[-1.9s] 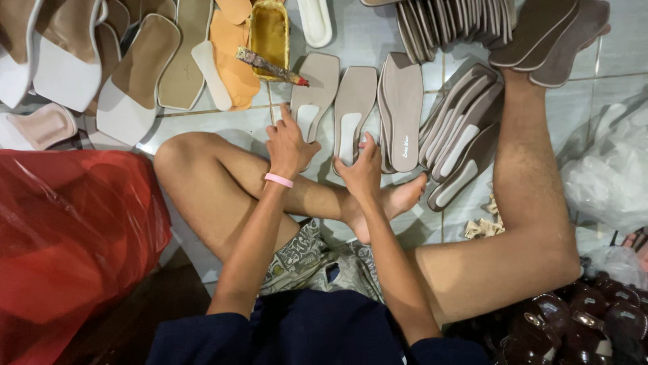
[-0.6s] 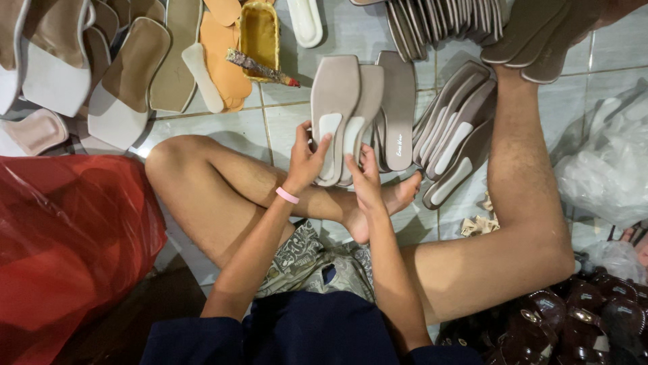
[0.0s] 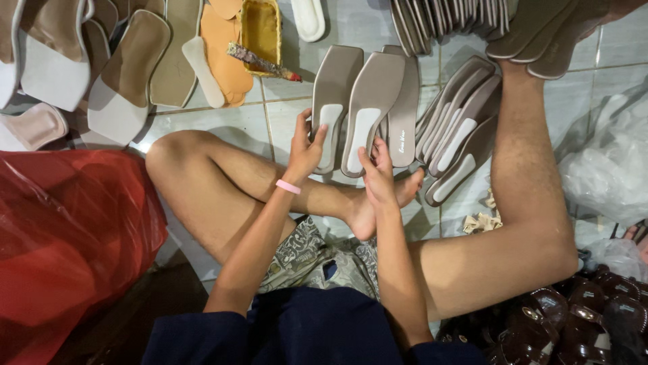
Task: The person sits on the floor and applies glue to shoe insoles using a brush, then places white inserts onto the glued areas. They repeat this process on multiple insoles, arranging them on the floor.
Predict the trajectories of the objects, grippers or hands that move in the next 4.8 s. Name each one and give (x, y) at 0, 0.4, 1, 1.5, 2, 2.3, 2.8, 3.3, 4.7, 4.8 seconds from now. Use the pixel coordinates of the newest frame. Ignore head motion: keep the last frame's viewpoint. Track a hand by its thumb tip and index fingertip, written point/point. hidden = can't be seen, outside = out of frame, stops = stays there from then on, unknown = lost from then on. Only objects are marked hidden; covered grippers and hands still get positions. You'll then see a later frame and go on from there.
taupe insole with white insert: (333, 104) (330, 105) (318, 93) (318, 93) (318, 93) (318, 93) (332, 106) (334, 114) (457, 144) (457, 143)
taupe insole with white insert: (371, 109) (368, 111) (348, 117) (345, 118) (343, 118) (343, 118) (386, 115) (375, 116) hidden hidden
taupe insole with logo: (404, 112) (404, 112) (404, 112) (404, 112) (404, 112) (404, 112) (404, 112) (404, 112) (400, 95) (401, 96)
left hand: (328, 119)/(316, 99) (332, 118)/(320, 97) (348, 121)/(335, 102) (357, 122)/(346, 108) (354, 120)/(346, 107) (354, 120)/(348, 106) (337, 128)/(301, 91) (339, 130)/(320, 104) (405, 117)/(354, 89) (404, 118)/(365, 92)
right hand: (359, 141)/(365, 125) (355, 140)/(362, 124) (338, 148)/(344, 133) (335, 149)/(341, 132) (333, 149)/(341, 132) (334, 149)/(342, 132) (368, 138)/(379, 121) (361, 134)/(374, 119) (438, 169)/(440, 159) (438, 168)/(440, 158)

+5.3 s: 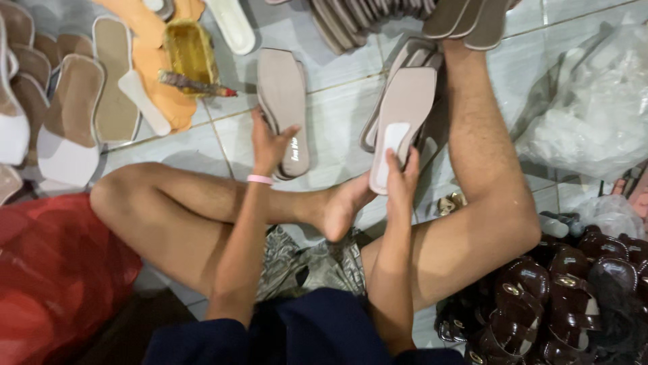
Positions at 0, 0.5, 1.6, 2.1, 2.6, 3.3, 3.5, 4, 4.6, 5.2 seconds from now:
taupe insole with white insert: (402, 124) (414, 116) stops
taupe insole with logo: (285, 109) (283, 120) (302, 119) (333, 119) (314, 122) stops
taupe insole with logo: hidden hidden (290, 111) (294, 119) (292, 114) (291, 129) stops
glue brush with red tip: (197, 84) (197, 84) (197, 84) (197, 84) (197, 84) (197, 84) (197, 84) (197, 84) (204, 96) (193, 102)
left hand: (303, 119)/(269, 91) (290, 126)/(254, 107) (240, 124)/(231, 110) (296, 146)/(290, 116) (307, 148)/(288, 115) (248, 126)/(249, 123) (246, 130)/(243, 127) (218, 75)/(236, 87) (223, 102)/(233, 97) (207, 106)/(224, 99)
right hand: (389, 146)/(402, 136) (410, 132)/(433, 124) (301, 129)/(313, 116) (339, 134)/(350, 127) (456, 191)/(470, 167) (480, 48)/(509, 27) (469, 33)/(496, 15) (478, 48)/(506, 35) (499, 81)/(530, 73) (309, 81)/(285, 58)

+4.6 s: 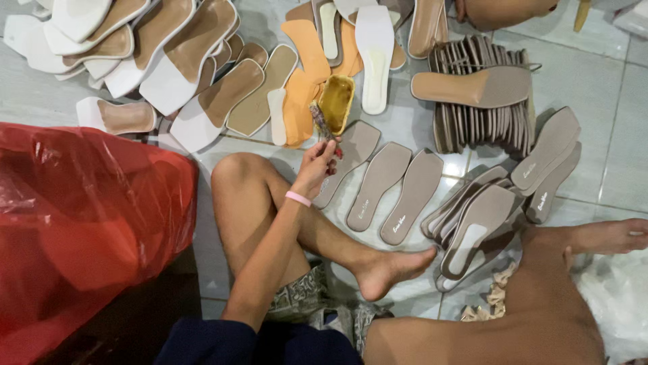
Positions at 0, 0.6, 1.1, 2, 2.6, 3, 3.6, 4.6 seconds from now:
glue brush with red tip: (326, 132) (321, 133) (323, 133) (386, 96) (333, 104) (333, 106) (370, 96) (421, 201)
left hand: (334, 142)/(342, 142) (326, 140)/(339, 141) (329, 143)/(338, 152) (343, 140)/(318, 110) (342, 138)/(318, 112) (342, 140)/(319, 114) (340, 141)/(318, 115) (352, 208)/(365, 163)
right hand: (558, 230)/(584, 235) (419, 162)/(408, 137) (335, 137)/(321, 130) (382, 95)/(381, 89) (332, 109)/(334, 100) (334, 110)/(335, 102) (368, 98)/(370, 92) (422, 201)/(423, 195)

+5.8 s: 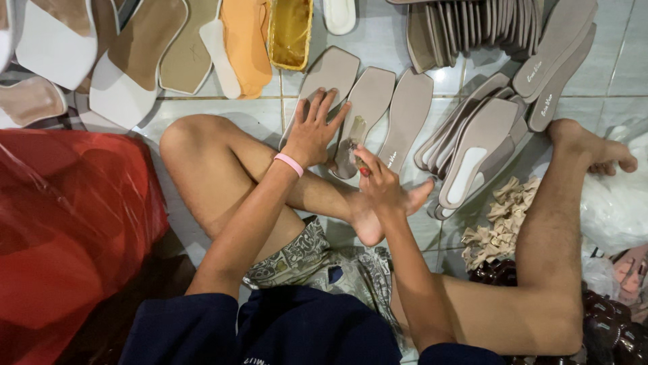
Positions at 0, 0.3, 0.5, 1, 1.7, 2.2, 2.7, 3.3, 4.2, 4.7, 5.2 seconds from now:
glue brush with red tip: (359, 162) (356, 174) (357, 176) (360, 166) (380, 118) (385, 119) (369, 136) (359, 170) (355, 178) (355, 165) (383, 115)
right hand: (364, 165)/(359, 152) (362, 180)/(357, 168) (364, 180)/(361, 170) (358, 167)/(357, 159) (378, 119)/(380, 112) (383, 120)/(386, 112) (367, 139)/(370, 131) (360, 174)/(357, 166) (367, 183)/(362, 172) (358, 166)/(356, 157) (379, 115)/(382, 109)

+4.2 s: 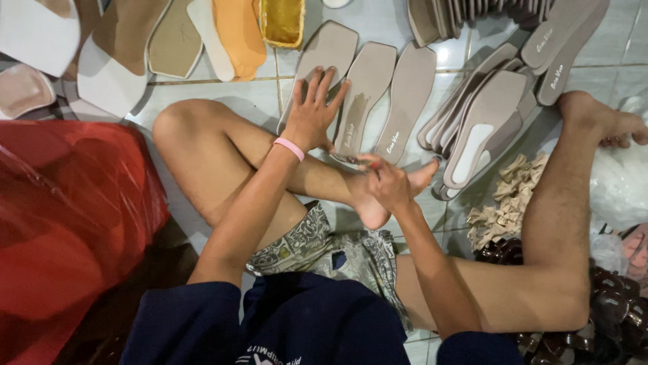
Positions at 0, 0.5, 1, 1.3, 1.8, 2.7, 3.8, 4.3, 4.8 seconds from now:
taupe insole with logo: (321, 69) (321, 69) (321, 69) (321, 69) (321, 69) (321, 69) (322, 73) (326, 88) (326, 74)
glue brush with red tip: (356, 160) (356, 147) (385, 94) (388, 94) (393, 94) (379, 116) (360, 65) (284, 9) outside
left hand: (329, 153)/(345, 81) (330, 150)/(346, 80) (330, 155)/(346, 80) (329, 154)/(346, 81) (329, 154)/(345, 81) (328, 155)/(345, 82) (305, 134)/(295, 90) (308, 128)/(302, 82) (306, 119)/(306, 80)
right hand: (369, 165)/(364, 155) (359, 147)/(357, 138) (380, 93)/(383, 87) (382, 94)/(385, 88) (388, 93)/(390, 89) (373, 119)/(374, 109) (361, 68)/(365, 54) (277, 7)/outside outside

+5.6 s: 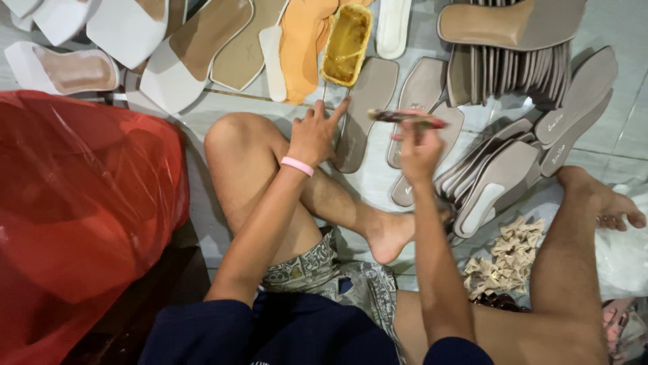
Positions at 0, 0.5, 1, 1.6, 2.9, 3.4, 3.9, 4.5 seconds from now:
glue brush with red tip: (407, 119) (383, 116) (360, 158) (355, 169) (379, 114) (381, 112) (358, 168) (373, 133)
left hand: (332, 158)/(347, 97) (331, 160)/(349, 97) (324, 133)/(349, 96) (328, 153)/(348, 99) (329, 160)/(349, 97) (329, 160)/(348, 98) (328, 150)/(348, 97) (328, 156)/(346, 99)
right hand: (408, 116)/(405, 109) (379, 119)/(382, 111) (362, 159)/(360, 147) (359, 173)/(359, 163) (376, 115)/(377, 109) (381, 118)/(381, 109) (365, 172)/(363, 164) (370, 134)/(370, 125)

